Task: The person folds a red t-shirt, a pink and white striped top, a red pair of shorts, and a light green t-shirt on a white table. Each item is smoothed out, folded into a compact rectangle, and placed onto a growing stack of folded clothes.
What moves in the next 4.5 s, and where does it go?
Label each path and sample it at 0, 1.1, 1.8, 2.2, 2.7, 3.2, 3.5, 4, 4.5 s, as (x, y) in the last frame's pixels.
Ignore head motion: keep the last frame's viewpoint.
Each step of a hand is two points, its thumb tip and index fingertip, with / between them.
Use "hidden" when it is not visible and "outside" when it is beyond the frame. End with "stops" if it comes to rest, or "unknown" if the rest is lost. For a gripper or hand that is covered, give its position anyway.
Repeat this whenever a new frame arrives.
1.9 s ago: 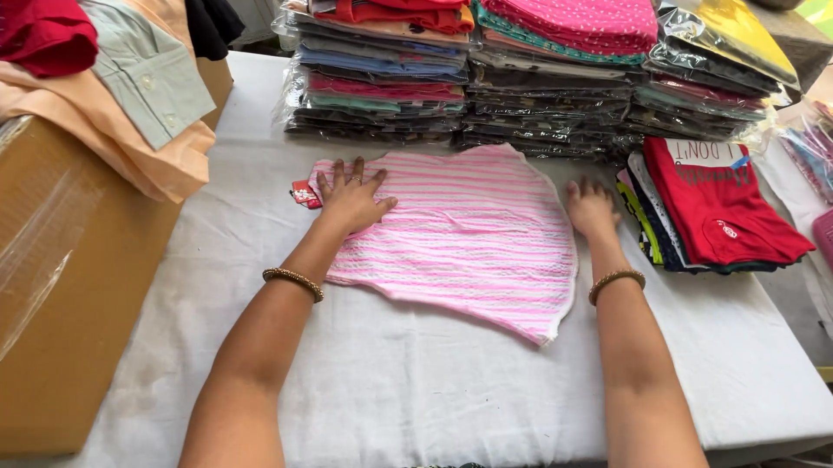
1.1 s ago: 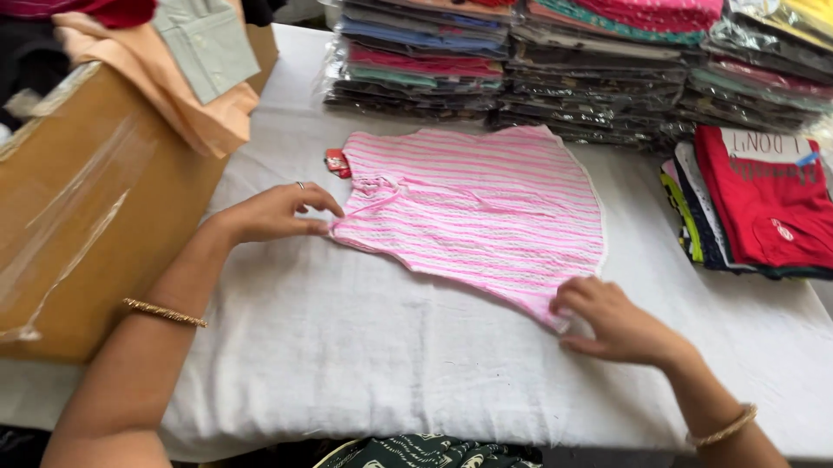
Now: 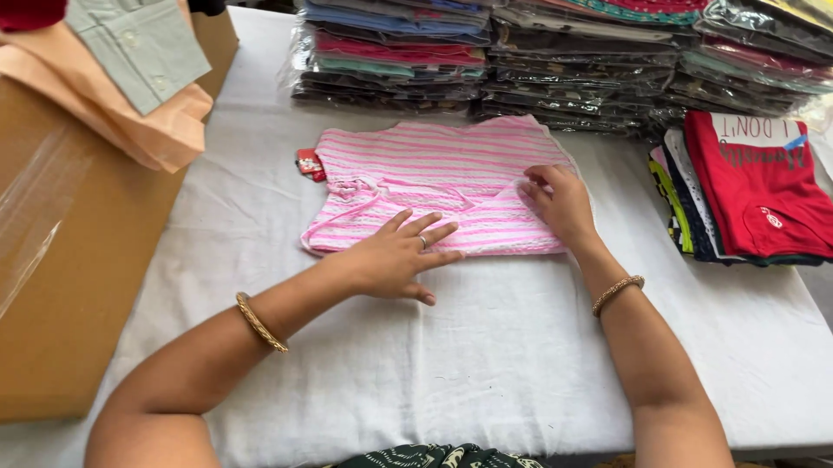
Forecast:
pink and white striped top: (445, 189) (455, 197) (460, 207) (447, 209) (455, 217) (452, 219) (459, 217) (461, 221) (466, 227)
left hand: (433, 305)/(460, 253) (392, 246)/(418, 237) (440, 255)/(451, 227) (377, 183)/(382, 166) (349, 146)/(354, 151) (379, 175)/(386, 166) (404, 174)/(415, 155) (430, 196)/(437, 164) (431, 201)/(422, 161)
right hand: (525, 184)/(529, 175) (579, 243)/(566, 236) (494, 228)/(490, 194) (523, 142)/(533, 118) (522, 251)/(525, 228) (535, 201)/(536, 187) (523, 212)/(520, 197) (489, 232)/(486, 195) (582, 193)/(582, 181)

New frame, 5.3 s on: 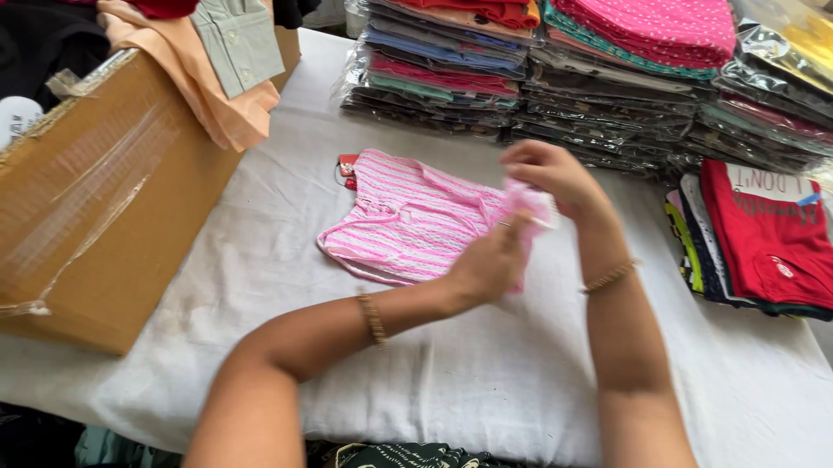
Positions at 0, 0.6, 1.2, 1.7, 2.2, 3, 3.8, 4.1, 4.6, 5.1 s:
pink and white striped top: (440, 221) (408, 233) (459, 177) (503, 234) (503, 234) (500, 239) (493, 237) (497, 240) (496, 236) (504, 225)
left hand: (524, 243)/(531, 214) (360, 234)/(340, 230) (398, 147)/(400, 129) (441, 279)/(476, 242) (509, 212)/(508, 185) (458, 177)/(457, 154) (459, 182)/(457, 152) (496, 219)/(497, 188) (467, 176)/(451, 154) (467, 194)/(441, 164)
right hand: (510, 171)/(503, 162) (392, 162)/(391, 143) (496, 128)/(494, 111) (582, 301)/(575, 245) (515, 215)/(517, 189) (559, 224)/(565, 211) (562, 187)/(564, 182) (557, 206)/(557, 187) (545, 204)/(565, 198) (562, 211)/(581, 201)

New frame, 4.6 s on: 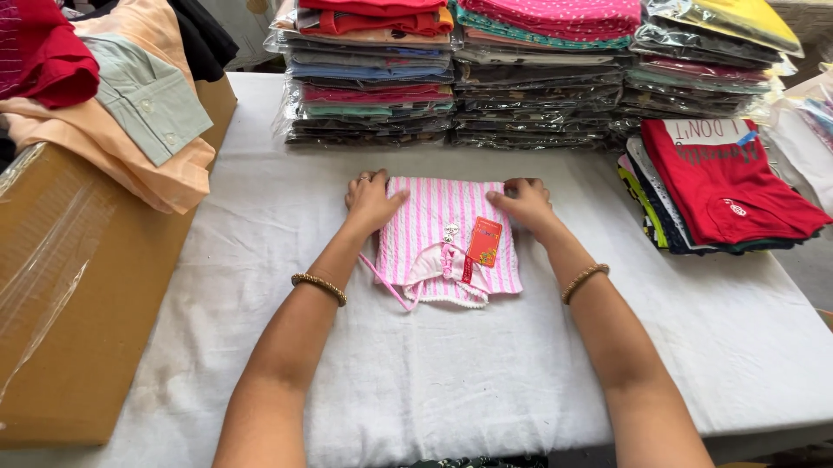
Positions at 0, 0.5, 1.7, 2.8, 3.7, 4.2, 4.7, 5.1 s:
pink and white striped top: (449, 239) (451, 229) (737, 129) (726, 154) (728, 146) (726, 166) stops
red ruffled top: (42, 55) (42, 55) (42, 55) (42, 55) (42, 55) (42, 55) (42, 55) outside
left hand: (407, 188)/(387, 169) (406, 208)/(377, 183) (693, 156)/(684, 121) (655, 201)/(668, 200) (697, 173)/(697, 172) (623, 245)/(660, 229) (351, 140)/(362, 90) outside
right hand: (490, 197)/(509, 187) (503, 202)/(522, 187) (796, 119)/(822, 87) (675, 243)/(674, 225) (685, 203)/(675, 196) (688, 177)/(704, 149) (617, 170)/(629, 146) (436, 190)/(421, 156)

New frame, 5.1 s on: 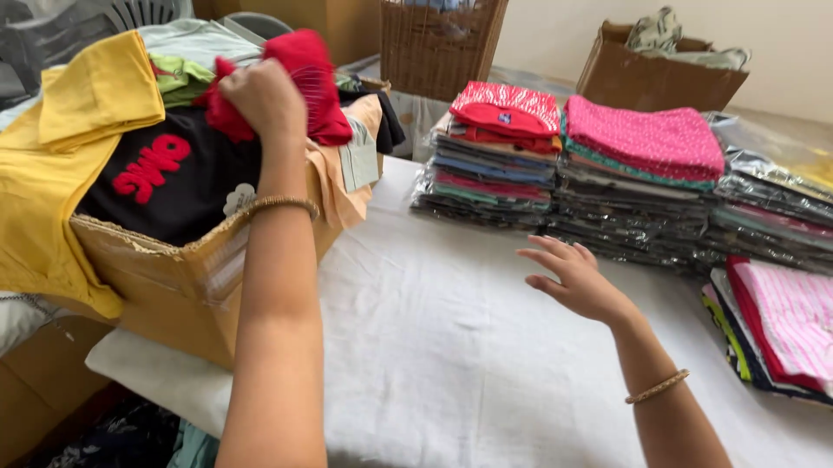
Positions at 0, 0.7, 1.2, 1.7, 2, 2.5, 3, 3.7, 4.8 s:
red ruffled top: (286, 94) (632, 281) (506, 249) (539, 258) (539, 271) (538, 240) (490, 289) (506, 312) (497, 318)
left hand: (266, 79)/(269, 88) (594, 265)/(594, 231) (469, 175)/(488, 174) (518, 224)/(524, 183) (538, 229)/(564, 191) (402, 157)/(412, 141) (380, 186)/(354, 169) (381, 264)/(382, 242) (359, 297)/(369, 300)
right hand: (528, 281)/(520, 253) (639, 237)/(644, 213) (552, 280)/(581, 216) (614, 234)/(619, 229) (549, 261)/(579, 206) (739, 249)/(736, 234) (791, 245)/(798, 226) (632, 365)/(626, 325) (697, 436)/(687, 426)

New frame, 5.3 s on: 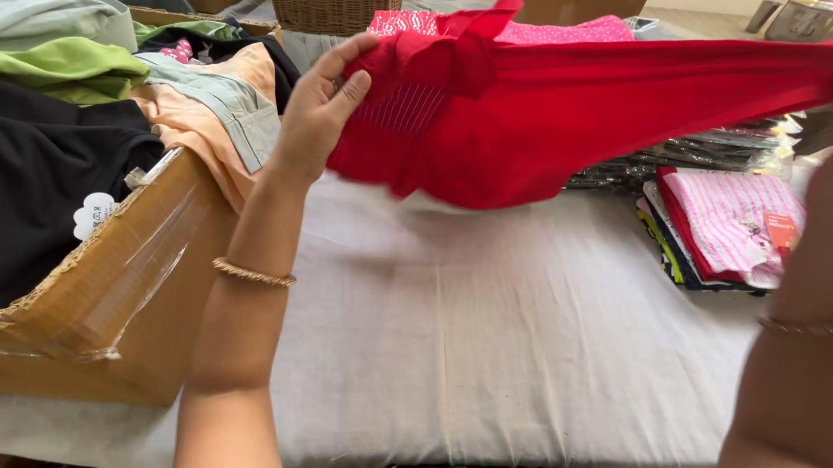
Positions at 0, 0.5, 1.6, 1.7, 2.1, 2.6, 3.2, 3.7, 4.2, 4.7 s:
red ruffled top: (514, 110) (525, 287) (490, 299) (487, 302) (487, 301) (483, 303) (468, 294) (468, 294) (468, 294) (452, 292)
left hand: (368, 81)/(377, 47) (339, 283)/(358, 275) (319, 329)/(332, 323) (331, 318)/(341, 307) (312, 359)/(342, 357) (322, 324)/(335, 301) (408, 376)/(424, 330) (368, 259)/(373, 239) (374, 236)/(366, 213) (357, 223)/(354, 214)
right hand: (770, 102)/(773, 101) (764, 461)/(743, 435) (608, 327)/(612, 329) (609, 325)/(610, 326) (623, 335)/(619, 338) (615, 320)/(623, 318) (556, 345)/(548, 306) (520, 311)/(517, 275) (531, 223)/(545, 204) (536, 214)/(530, 201)

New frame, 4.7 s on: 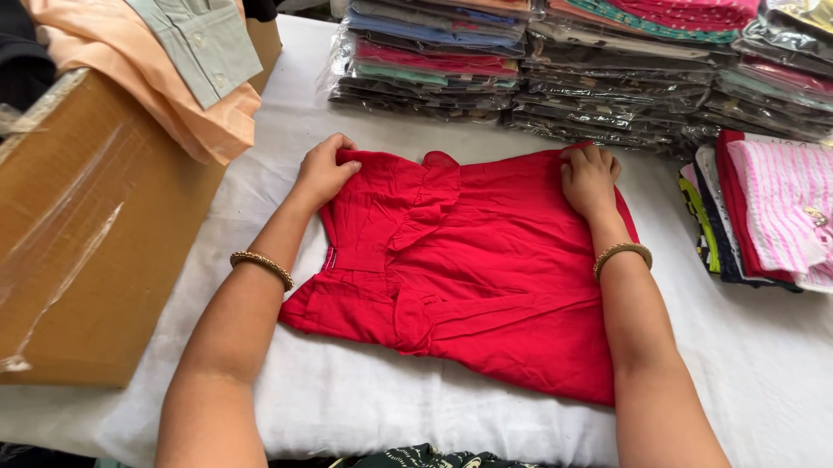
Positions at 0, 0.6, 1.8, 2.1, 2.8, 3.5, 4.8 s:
red ruffled top: (469, 266) (480, 273) (500, 306) (487, 305) (499, 303) (497, 294) (500, 250)
left hand: (357, 164)/(354, 152) (345, 167)/(355, 154) (351, 224)/(368, 207) (417, 230)/(434, 206) (445, 302)/(478, 265) (371, 210)/(370, 195) (590, 367)/(608, 324)
right hand: (567, 167)/(563, 151) (605, 188)/(600, 169) (643, 335)/(621, 324) (648, 351)/(625, 340) (608, 284)/(590, 263) (646, 262)/(647, 253) (620, 224)/(638, 205)

